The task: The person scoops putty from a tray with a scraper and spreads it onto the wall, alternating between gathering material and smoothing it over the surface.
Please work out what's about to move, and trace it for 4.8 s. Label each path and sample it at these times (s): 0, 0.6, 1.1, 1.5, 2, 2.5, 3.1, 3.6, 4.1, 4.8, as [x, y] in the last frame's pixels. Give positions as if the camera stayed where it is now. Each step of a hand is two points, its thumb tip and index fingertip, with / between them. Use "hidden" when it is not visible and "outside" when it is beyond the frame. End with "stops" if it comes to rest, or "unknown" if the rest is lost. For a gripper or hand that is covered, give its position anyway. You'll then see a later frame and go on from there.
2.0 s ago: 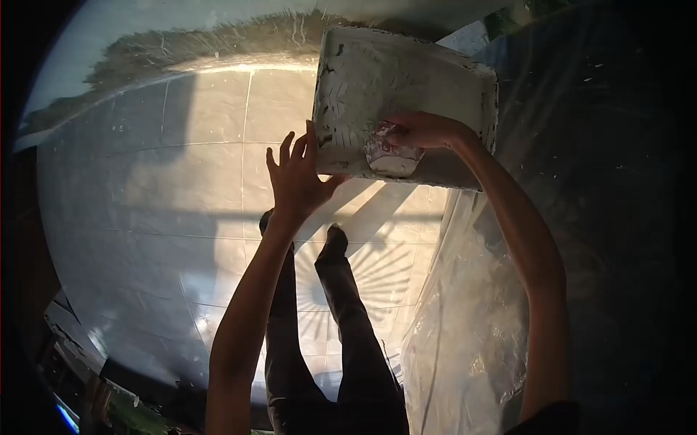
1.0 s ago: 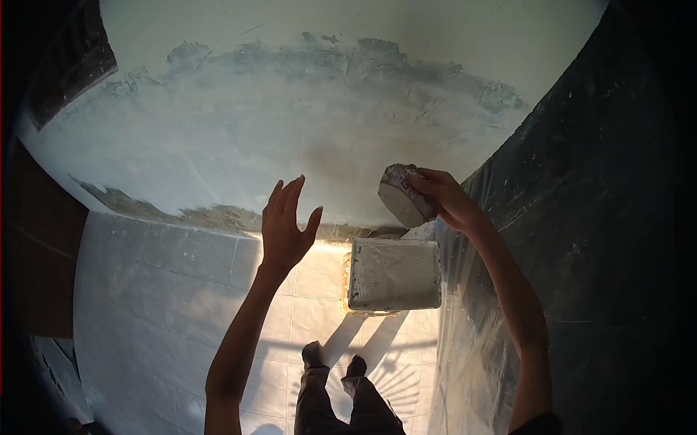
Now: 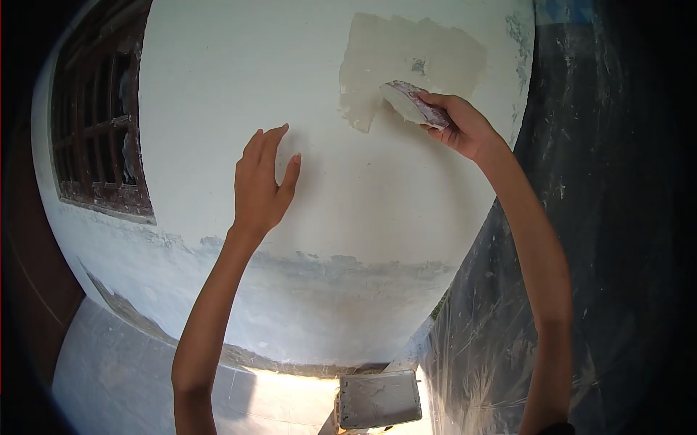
red putty scraper: [414, 104] [379, 8] outside [327, 14] [329, 48] [331, 76] [332, 63] [333, 61] [330, 108] [333, 51]
left hand: [295, 158]/[285, 131] [280, 95]/[275, 68] stops
right hand: [420, 91]/[412, 101] outside outside [348, 23]/[334, 11] [346, 58]/[331, 43] [349, 89]/[330, 74] [356, 78]/[336, 57] [351, 78]/[332, 60] [349, 124]/[329, 105] [350, 64]/[335, 47]

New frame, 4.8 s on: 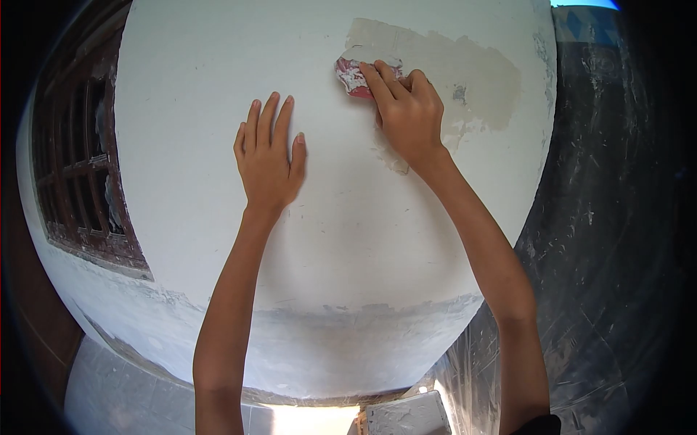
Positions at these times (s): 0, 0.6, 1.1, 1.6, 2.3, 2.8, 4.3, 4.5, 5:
red putty scraper: [366, 73] [364, 90] [355, 141] [411, 97] [401, 80] [461, 68] [476, 56] [486, 61] [440, 60]
right hand: [386, 90]/[369, 68] [384, 108]/[367, 86] [375, 162]/[359, 140] [416, 86]/[421, 87] [399, 71]/[423, 88] [460, 59]/[471, 75] [474, 45]/[485, 60] [485, 51]/[496, 66] [439, 51]/[454, 66]

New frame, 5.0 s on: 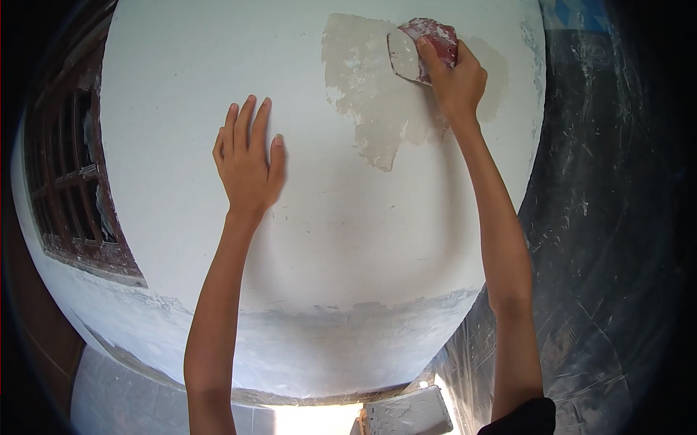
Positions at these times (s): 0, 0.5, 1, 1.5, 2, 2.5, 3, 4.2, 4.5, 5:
red putty scraper: [421, 51] [421, 58] [463, 61] [372, 72] [467, 57] [434, 62] [373, 66] [462, 57] [401, 67] [466, 63]
right hand: [419, 42]/[437, 57] [421, 47]/[432, 57] [462, 53]/[478, 68] [364, 67]/[390, 76] [464, 47]/[475, 62] [432, 53]/[449, 68] [366, 59]/[389, 72] [457, 47]/[471, 62] [400, 57]/[413, 67] [463, 54]/[476, 69]

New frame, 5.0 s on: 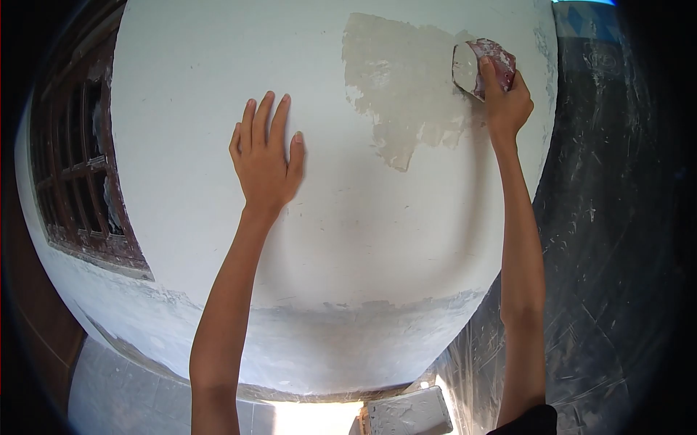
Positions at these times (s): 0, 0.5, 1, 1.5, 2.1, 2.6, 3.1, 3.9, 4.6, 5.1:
red putty scraper: [482, 69] [398, 80] [405, 78] [469, 66] [447, 73] [380, 77] [424, 67] [464, 101] [457, 291] [433, 374]
right hand: [480, 59]/[491, 74] [393, 74]/[421, 92] [404, 66]/[419, 83] [464, 54]/[481, 75] [446, 63]/[464, 82] [376, 70]/[402, 78] [421, 57]/[436, 70] [463, 89]/[477, 103] [467, 289]/[464, 282] [437, 375]/[439, 371]

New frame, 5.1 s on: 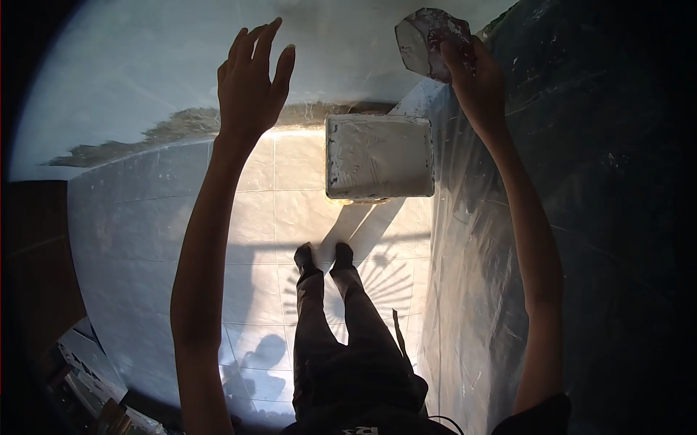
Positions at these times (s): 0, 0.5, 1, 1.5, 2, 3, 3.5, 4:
red putty scraper: [433, 45] [388, 151] [380, 147] [374, 161] [370, 182] [371, 184] [377, 147] outside
left hand: [290, 49]/[278, 19] [331, 176]/[315, 153] [347, 204]/[323, 173] [348, 201]/[324, 172] [348, 200]/[323, 173] [349, 200]/[323, 173] [323, 180]/[309, 155] [243, 65]/[218, 25]
right hand: [442, 45]/[446, 48] [392, 150]/[394, 144] [385, 150]/[386, 147] [381, 161]/[379, 158] [376, 181]/[375, 176] [369, 181]/[365, 178] [377, 138]/[370, 136] outside

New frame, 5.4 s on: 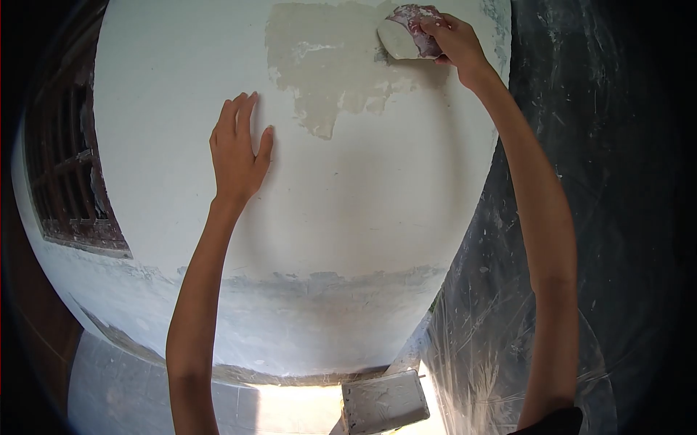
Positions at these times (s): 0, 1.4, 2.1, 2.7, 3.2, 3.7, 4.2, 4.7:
red putty scraper: [411, 33] [370, 73] [376, 146] [385, 21] [370, 72] [367, 121] [398, 79] [380, 94]
right hand: [422, 22]/[421, 20] [397, 81]/[379, 62] [391, 149]/[379, 139] [400, 29]/[398, 19] [395, 82]/[378, 64] [385, 134]/[371, 116] [401, 82]/[407, 73] [377, 99]/[385, 84]

